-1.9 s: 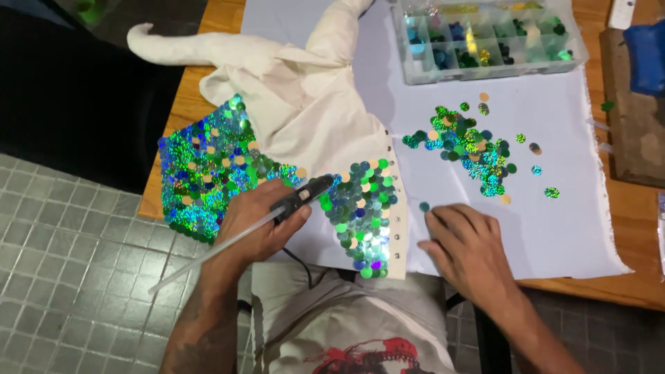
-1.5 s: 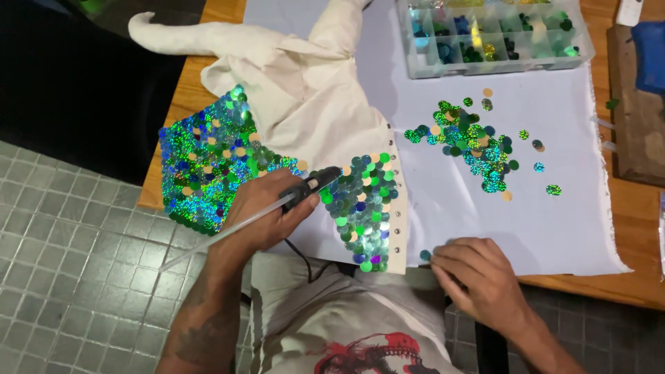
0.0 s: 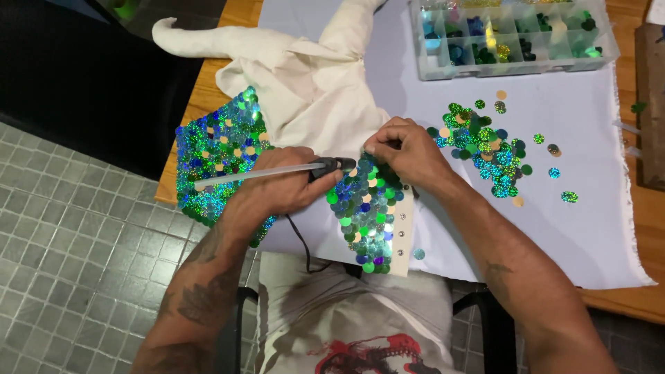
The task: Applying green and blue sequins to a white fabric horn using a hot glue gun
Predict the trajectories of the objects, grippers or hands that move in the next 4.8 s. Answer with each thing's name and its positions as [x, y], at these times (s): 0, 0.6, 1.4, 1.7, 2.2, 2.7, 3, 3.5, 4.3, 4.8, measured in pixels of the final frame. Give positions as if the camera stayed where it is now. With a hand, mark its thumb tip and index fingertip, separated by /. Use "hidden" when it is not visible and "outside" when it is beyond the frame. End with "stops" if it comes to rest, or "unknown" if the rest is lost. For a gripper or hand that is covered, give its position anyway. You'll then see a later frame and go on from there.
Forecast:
black hot glue gun: [326, 166] [319, 173] [294, 185] [302, 185] [317, 170] [318, 170] [318, 169] [307, 172] stops
teal round sequin: [419, 253] [419, 253] [419, 253] [409, 256] [378, 135] [363, 146] [365, 163] hidden hidden hidden
dark green round sequin: [365, 151] [353, 161] hidden hidden hidden hidden hidden hidden hidden hidden
left hand: [338, 169]/[306, 182] [330, 179]/[300, 187] [298, 197]/[284, 198] [306, 196]/[295, 194] [325, 175]/[300, 185] [331, 176]/[297, 185] [330, 174]/[296, 187] [312, 182]/[297, 187] [308, 184]/[289, 189] [309, 183]/[291, 188]
right hand: [369, 152]/[369, 149] [355, 160]/[355, 155] [424, 247]/[420, 231] [412, 266]/[414, 253] [385, 134]/[380, 131] [368, 146]/[362, 143] [370, 181]/[366, 166] [355, 166]/[358, 165] [344, 162]/[349, 157] [425, 147]/[426, 133]

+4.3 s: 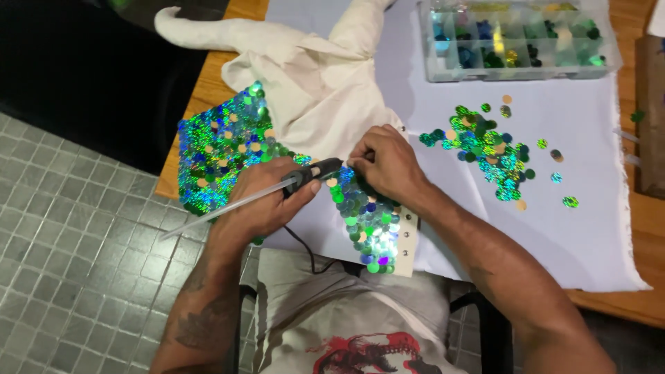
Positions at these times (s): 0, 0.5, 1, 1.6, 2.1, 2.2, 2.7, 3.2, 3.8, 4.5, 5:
black hot glue gun: [313, 173] [314, 172] [311, 171] [305, 167] [307, 169] [309, 172] [317, 167] [321, 168] [294, 181] [295, 191] [315, 190]
green glitter sequin: [426, 138] [426, 138] [433, 136] hidden hidden hidden [363, 151] [359, 158] hidden hidden hidden
left hand: [318, 183]/[297, 188] [318, 182]/[299, 187] [315, 180]/[296, 185] [307, 175]/[297, 187] [314, 178]/[298, 185] [315, 179]/[298, 187] [327, 172]/[298, 181] [333, 173]/[297, 182] [299, 188]/[275, 198] [300, 204]/[289, 204] [318, 203]/[307, 200]
right hand: [351, 162]/[356, 156] [431, 148]/[432, 134] [444, 139]/[440, 126] [365, 171]/[370, 166] [359, 164]/[362, 161] [360, 156]/[363, 152] [364, 154]/[360, 147] [363, 160]/[362, 152] [343, 166]/[347, 160] [503, 151]/[500, 153] [510, 190]/[515, 180]

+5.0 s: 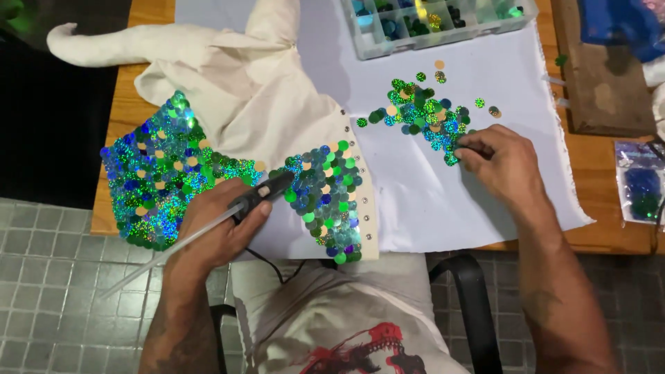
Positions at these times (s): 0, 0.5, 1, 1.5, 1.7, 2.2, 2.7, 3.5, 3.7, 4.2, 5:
black hot glue gun: [262, 193] [252, 177] [246, 172] [248, 174] [247, 182] [216, 194] [221, 205] [252, 201] [244, 204] [241, 207] [229, 206]
blue-green round sequin: hidden hidden [299, 128] [291, 151] [283, 160] hidden hidden hidden hidden hidden hidden
left hand: [266, 206]/[257, 205] [262, 183]/[240, 193] [259, 173]/[233, 190] [262, 178]/[233, 196] [256, 190]/[234, 196] [225, 208]/[211, 214] [229, 219]/[220, 216] [258, 213]/[246, 218] [250, 217]/[239, 220] [246, 219]/[231, 225] [234, 218]/[227, 218]
right hand: [457, 154]/[460, 144] [391, 127]/[393, 127] [309, 137]/[300, 125] [293, 154]/[290, 148] [286, 155]/[285, 152] [281, 165]/[284, 157] [303, 147]/[305, 141] [464, 165]/[460, 163] [476, 148]/[479, 151] [471, 107]/[457, 97] [437, 105]/[441, 100]

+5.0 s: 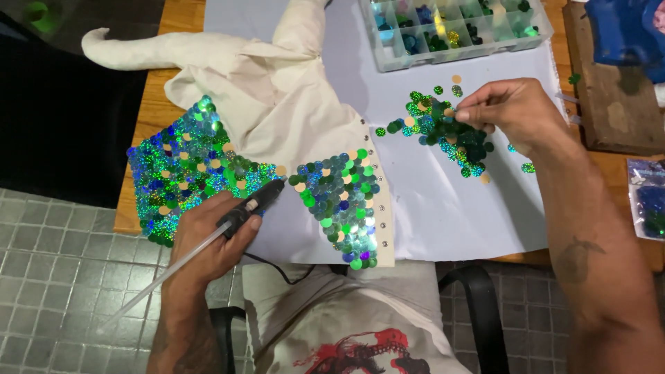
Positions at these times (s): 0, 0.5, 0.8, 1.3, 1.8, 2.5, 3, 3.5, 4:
black hot glue gun: [251, 207] [245, 203] [250, 201] [256, 188] [267, 182] [268, 183] [250, 200] [227, 220] [226, 224]
left hand: [257, 218]/[248, 218] [252, 214]/[240, 214] [255, 212]/[240, 215] [264, 195]/[241, 204] [277, 187]/[250, 196] [281, 190]/[250, 198] [259, 214]/[245, 206] [237, 233]/[231, 224] [235, 236]/[229, 223]
right hand: [456, 116]/[460, 111] [444, 121]/[437, 108] [443, 106]/[445, 114] [434, 106]/[441, 119] [458, 140]/[428, 112] [411, 121]/[404, 119] [311, 172]/[311, 167] [295, 170]/[295, 165] [294, 171]/[298, 166]

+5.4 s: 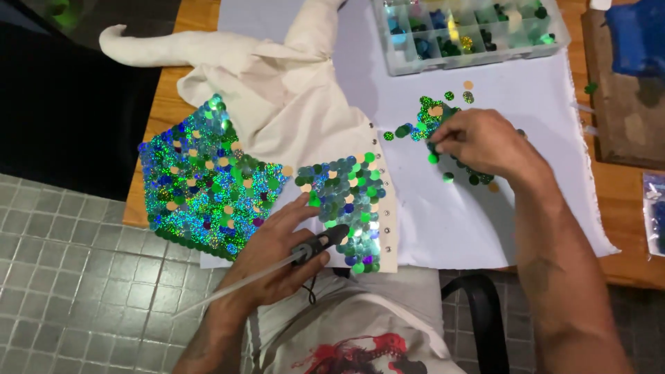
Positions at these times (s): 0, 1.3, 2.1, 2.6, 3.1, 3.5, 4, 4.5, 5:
black hot glue gun: [318, 244] [269, 181] [248, 195] [232, 217] [224, 230] [226, 235] [235, 231] [246, 235] [275, 247]
bright green round sequin: [432, 149] [370, 149] [298, 177] stops
left hand: [325, 258]/[318, 246] [278, 182]/[253, 201] [261, 204]/[237, 221] [241, 225]/[227, 241] [232, 241]/[221, 252] [230, 246]/[223, 251] [242, 241]/[235, 249] [252, 246]/[243, 254] [281, 260]/[270, 266]
right hand: [440, 145]/[432, 141] [374, 152]/[369, 142] [305, 177]/[307, 176] [298, 182]/[298, 176] [300, 174]/[299, 170] [309, 176]/[299, 180] [308, 181]/[299, 180] [333, 176]/[308, 169] [331, 237]/[323, 181]

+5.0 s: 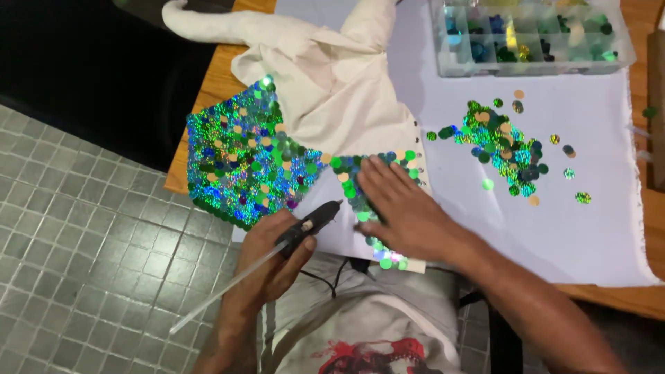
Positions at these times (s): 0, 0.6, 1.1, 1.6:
black hot glue gun: [308, 226] [422, 243] [641, 237] outside
left hand: [313, 240]/[299, 245] [414, 266]/[415, 247] [576, 362]/[591, 276] [486, 349]/[507, 323]
right hand: [363, 225]/[360, 169] [399, 294]/[399, 256] [567, 299]/[604, 275] outside

